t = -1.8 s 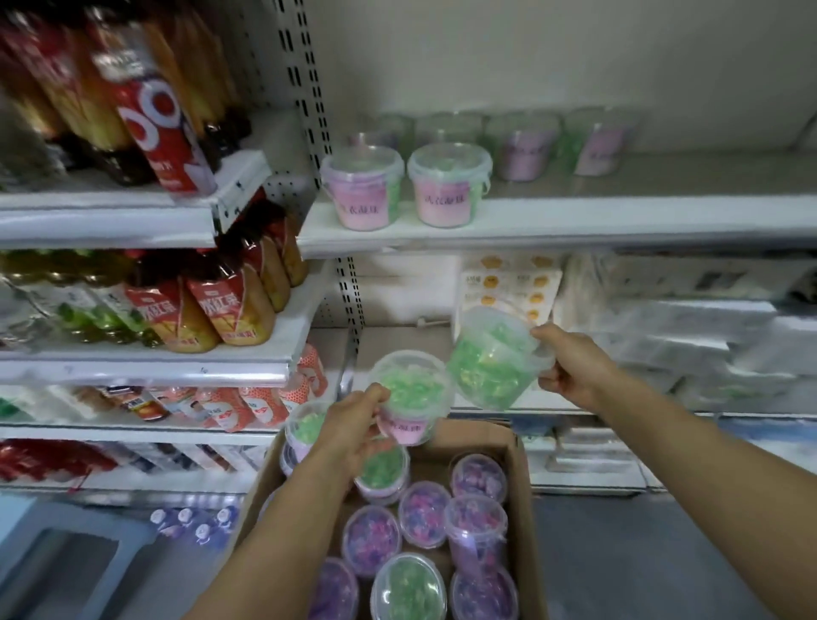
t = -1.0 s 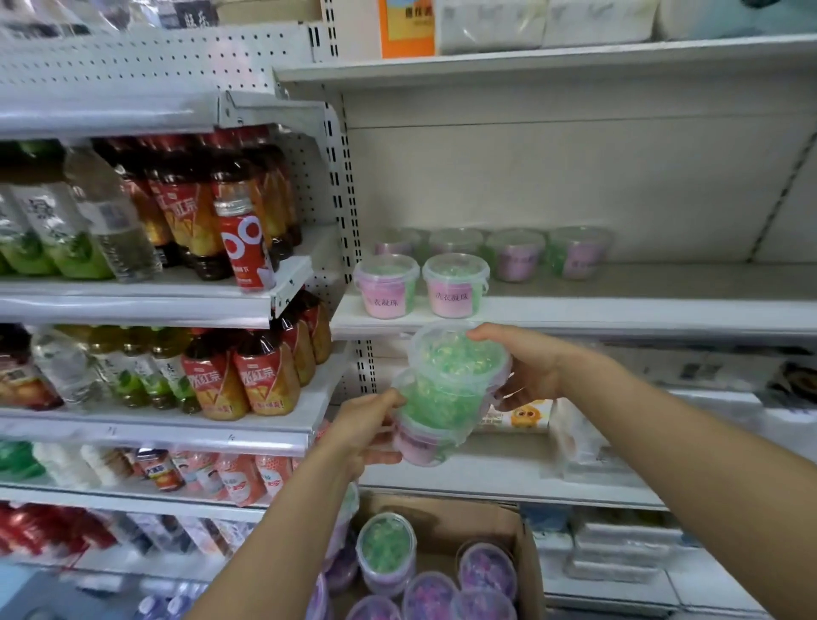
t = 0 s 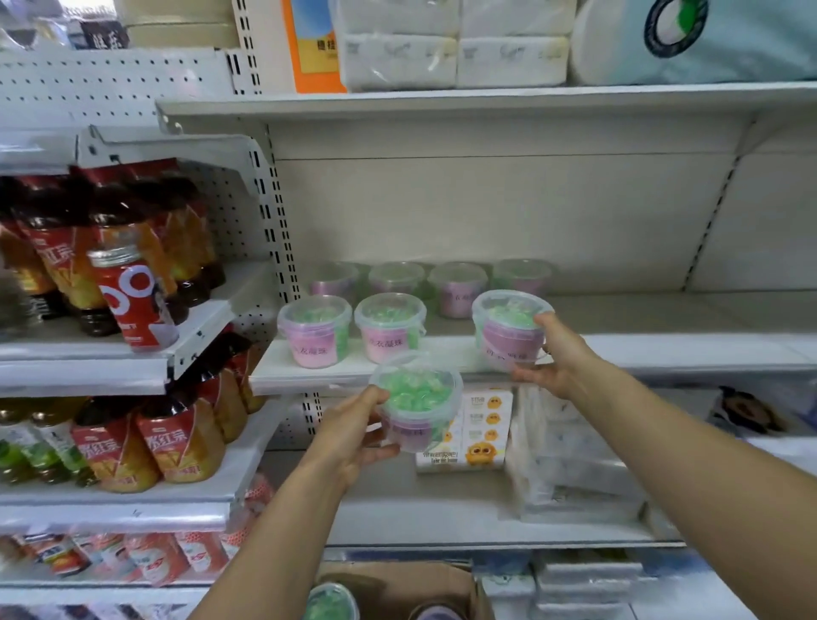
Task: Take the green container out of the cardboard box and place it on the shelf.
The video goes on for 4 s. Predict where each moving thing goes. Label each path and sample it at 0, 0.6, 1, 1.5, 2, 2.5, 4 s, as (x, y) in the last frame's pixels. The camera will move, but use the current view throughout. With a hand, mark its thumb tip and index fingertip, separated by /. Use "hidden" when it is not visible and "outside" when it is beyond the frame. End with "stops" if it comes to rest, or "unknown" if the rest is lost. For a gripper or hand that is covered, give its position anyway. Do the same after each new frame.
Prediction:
green laundry pod tub: (509, 330) (506, 336) (505, 335) (468, 327) (471, 320) (470, 327) (470, 327)
green laundry pod tub: (416, 403) (452, 385) (443, 381) (419, 380) (436, 363) (520, 314) (556, 325)
left hand: (388, 397)/(392, 403) (427, 384)/(428, 398) (417, 380)/(420, 391) (394, 374)/(398, 382) (406, 354)/(399, 378) (478, 329)/(475, 334) (438, 369)/(440, 349)
right hand: (531, 316)/(535, 329) (535, 309)/(546, 340) (516, 299)/(513, 298) (475, 331)/(473, 315) (471, 305)/(480, 335) (546, 292)/(531, 312) (543, 347)/(530, 327)

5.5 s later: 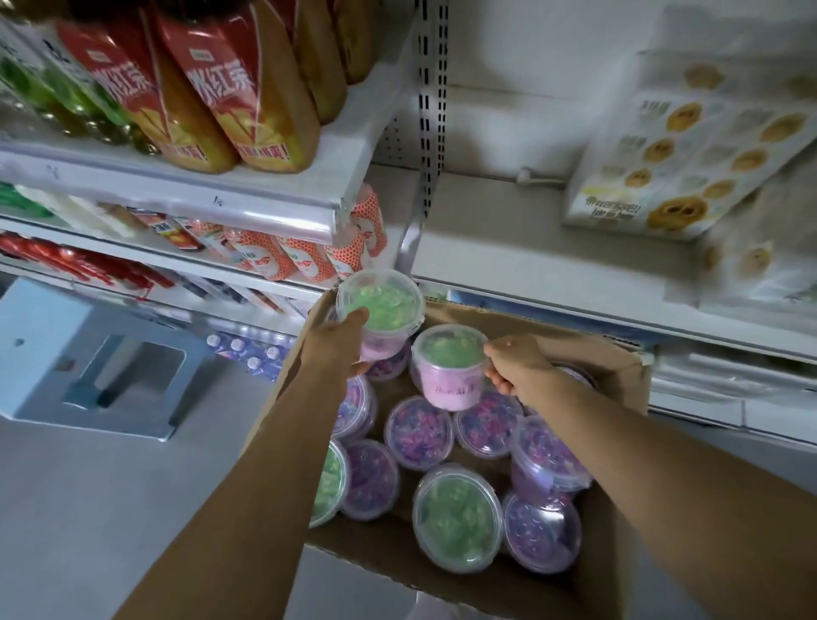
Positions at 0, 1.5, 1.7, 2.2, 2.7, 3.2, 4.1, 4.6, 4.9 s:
green laundry pod tub: (451, 366) hidden hidden outside outside stops
green laundry pod tub: (380, 313) hidden hidden hidden hidden hidden outside outside outside

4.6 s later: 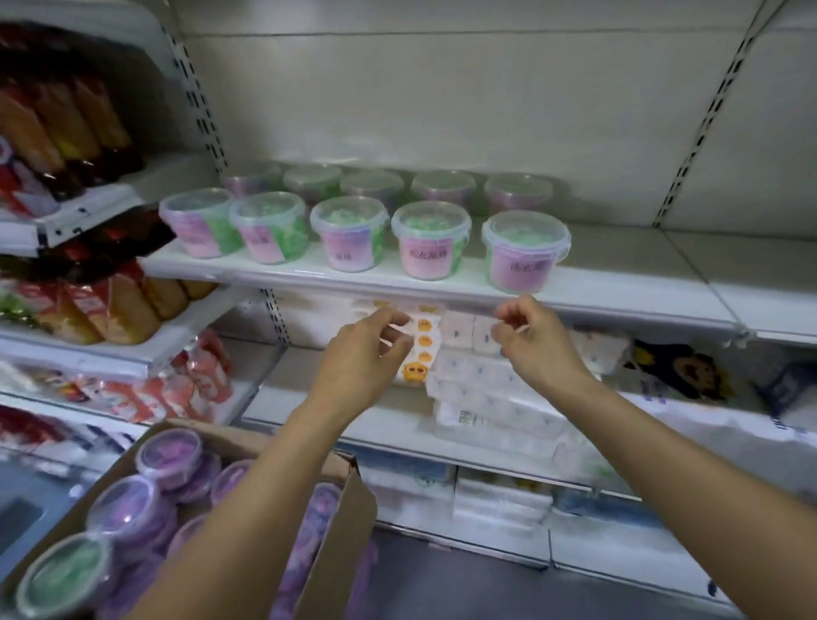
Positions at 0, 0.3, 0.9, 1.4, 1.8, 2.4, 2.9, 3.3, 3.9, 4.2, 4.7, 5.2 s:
green laundry pod tub: hidden (156, 597) (156, 597) (181, 605) (181, 566) (402, 482) (634, 424) (678, 273) (638, 251) (632, 240) (614, 219) (592, 203)
green laundry pod tub: (64, 578) (64, 578) (64, 578) (102, 577) (107, 578) (321, 478) (494, 435) (543, 345) (560, 333) (578, 326) (542, 145) (525, 156)
left hand: (408, 337)/(409, 320) (307, 428)/(312, 416) (85, 542)/(90, 531) (76, 591)/(52, 545) (84, 556)/(65, 555) (274, 476)/(277, 488) (469, 427)/(470, 436) (521, 326)/(516, 344) (542, 301)/(543, 323) (561, 291)/(560, 312) (527, 115)/(524, 142) (516, 133)/(501, 159)
right hand: (493, 324)/(494, 319) (371, 408)/(365, 407) (200, 536)/(193, 549) (196, 599)/(231, 576) (212, 546)/(207, 560) (443, 466)/(449, 474) (685, 407)/(694, 418) (736, 261)/(726, 269) (662, 215)/(681, 213) (626, 228)/(634, 223) (631, 215)/(630, 224) (611, 213)/(595, 200)

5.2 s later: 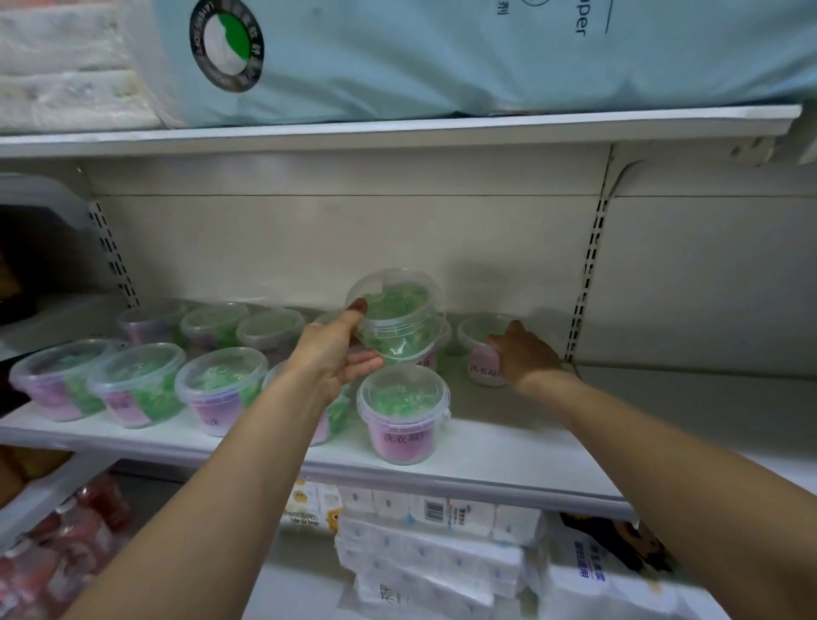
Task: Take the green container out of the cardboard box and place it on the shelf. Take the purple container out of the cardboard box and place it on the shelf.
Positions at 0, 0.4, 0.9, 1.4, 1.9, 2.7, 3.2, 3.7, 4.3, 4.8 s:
green laundry pod tub: (397, 314) (426, 333) (485, 350) (510, 380) (501, 424) stops
left hand: (370, 303)/(366, 322) (395, 317)/(395, 334) (442, 313)/(446, 345) (448, 337)/(448, 338) (412, 417)/(415, 398) (407, 418)/(415, 400) (339, 545)/(340, 498) outside outside outside
right hand: (502, 360)/(489, 345) (496, 304)/(486, 317) (515, 330)/(501, 347) (540, 357)/(528, 374) (536, 385)/(537, 424) (537, 386)/(536, 382) (505, 491)/(506, 456) outside outside outside

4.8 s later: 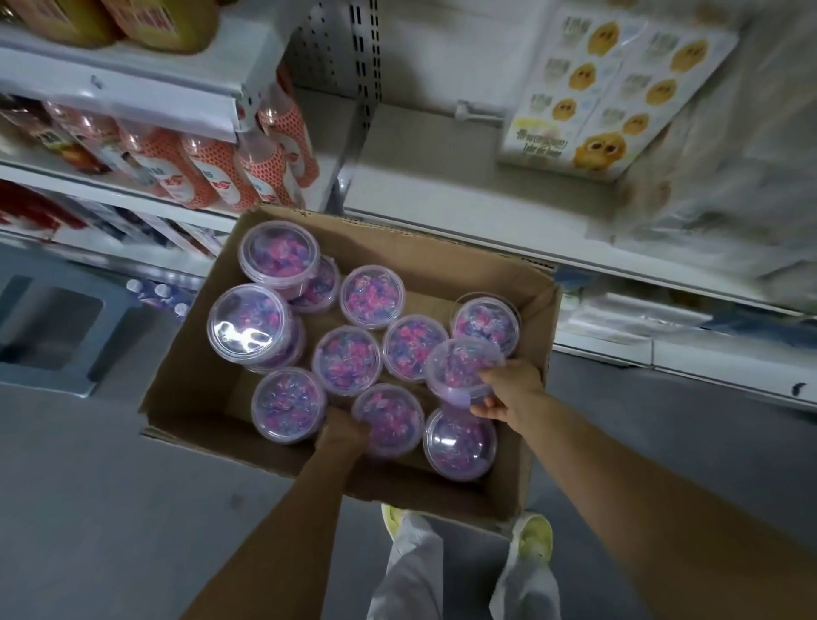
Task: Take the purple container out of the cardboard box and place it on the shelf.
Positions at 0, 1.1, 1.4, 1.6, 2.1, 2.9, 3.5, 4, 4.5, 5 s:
purple laundry pod tub: (388, 421) hidden hidden hidden hidden hidden hidden hidden outside outside
left hand: (369, 422)/(351, 422) outside unknown
right hand: (478, 375)/(483, 370) outside unknown

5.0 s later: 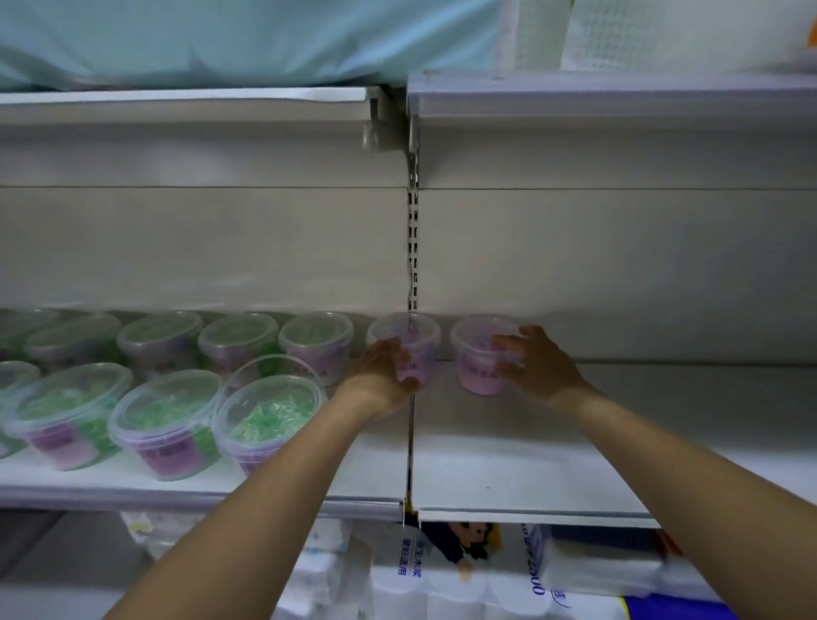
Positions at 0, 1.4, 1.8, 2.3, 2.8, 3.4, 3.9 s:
purple laundry pod tub: (405, 346) hidden hidden hidden hidden hidden (391, 362)
left hand: (420, 375)/(411, 348) outside outside outside outside outside outside
right hand: (497, 365)/(491, 337) outside outside outside outside outside outside

